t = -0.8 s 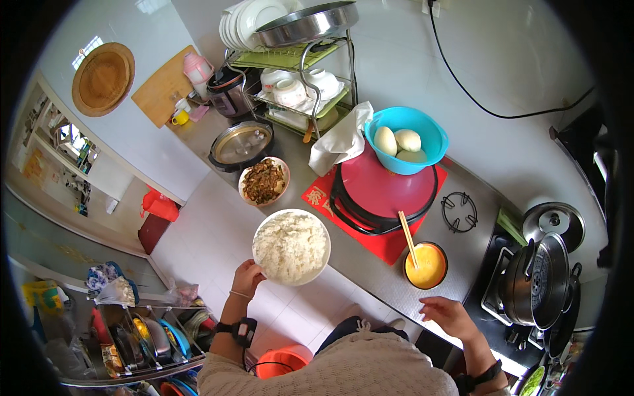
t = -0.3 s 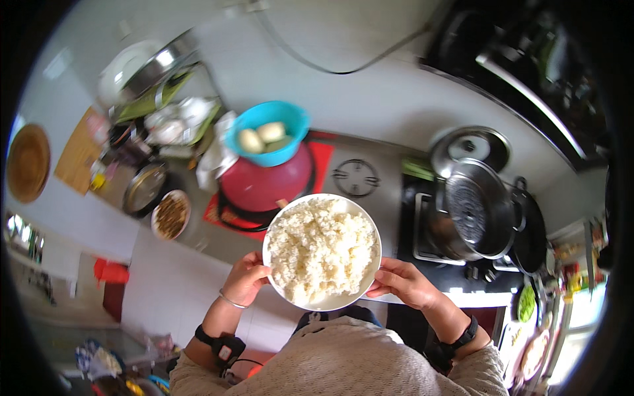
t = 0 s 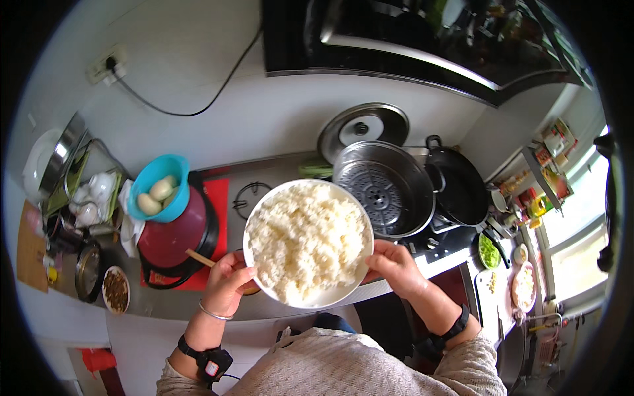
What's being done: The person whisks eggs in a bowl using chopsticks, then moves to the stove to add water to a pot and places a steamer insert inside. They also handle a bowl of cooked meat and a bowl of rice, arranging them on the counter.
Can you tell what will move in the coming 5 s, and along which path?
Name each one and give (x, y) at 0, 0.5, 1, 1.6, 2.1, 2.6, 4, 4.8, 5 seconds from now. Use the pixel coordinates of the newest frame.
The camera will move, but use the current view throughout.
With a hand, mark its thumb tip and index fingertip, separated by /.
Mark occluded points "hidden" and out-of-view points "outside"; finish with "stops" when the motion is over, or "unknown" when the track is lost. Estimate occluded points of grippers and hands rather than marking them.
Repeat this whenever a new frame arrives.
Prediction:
white bowl of rice: (308, 243) (378, 188) (373, 190) (371, 188) (373, 190) stops
perforated metal steamer plate: hidden hidden hidden hidden hidden hidden outside (423, 304) (400, 283)
left hand: (251, 270)/(256, 253) (254, 273)/(258, 258) (232, 287)/(235, 275) (230, 300)/(221, 301) (226, 304)/(217, 303) (216, 296)/(211, 297) (417, 356)/(418, 358) (378, 332)/(387, 321) (354, 318)/(362, 304)
right hand: (367, 256)/(355, 251) (410, 196)/(402, 202) (398, 206)/(394, 209) (416, 203)/(412, 197) (401, 202)/(401, 208) (415, 184)/(413, 173) outside (435, 329)/(447, 313) (396, 318)/(403, 289)

